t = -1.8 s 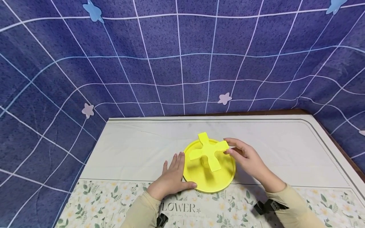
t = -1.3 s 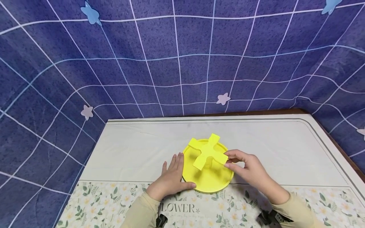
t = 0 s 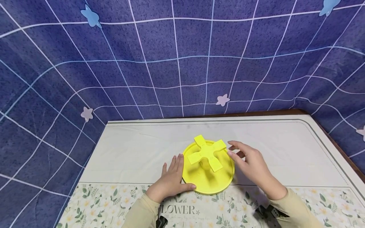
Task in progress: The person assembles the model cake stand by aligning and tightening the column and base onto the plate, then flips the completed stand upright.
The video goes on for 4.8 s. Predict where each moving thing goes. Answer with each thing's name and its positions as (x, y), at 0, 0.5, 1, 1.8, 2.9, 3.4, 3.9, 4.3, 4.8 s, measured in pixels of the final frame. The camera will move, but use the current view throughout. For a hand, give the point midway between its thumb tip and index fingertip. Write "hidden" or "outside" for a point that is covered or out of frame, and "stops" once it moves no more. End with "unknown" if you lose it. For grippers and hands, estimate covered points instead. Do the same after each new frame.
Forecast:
right hand: (224, 148) (220, 144) (222, 151) (214, 167) (223, 156) (222, 144) (223, 151) (222, 160) (215, 167)

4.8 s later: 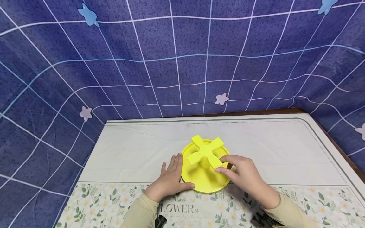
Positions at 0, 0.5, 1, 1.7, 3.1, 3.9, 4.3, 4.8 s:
right hand: (214, 166) (210, 168) (213, 166) (222, 145) (221, 150) (222, 151) (224, 155) (225, 164)

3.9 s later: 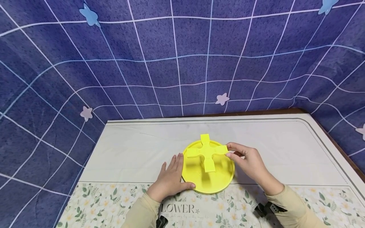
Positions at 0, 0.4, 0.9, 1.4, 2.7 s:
yellow cross-shaped base with column: (207, 151) (207, 151) (207, 151) (207, 151) (206, 132)
right hand: (223, 151) (224, 155) (226, 164) (225, 167) (234, 159)

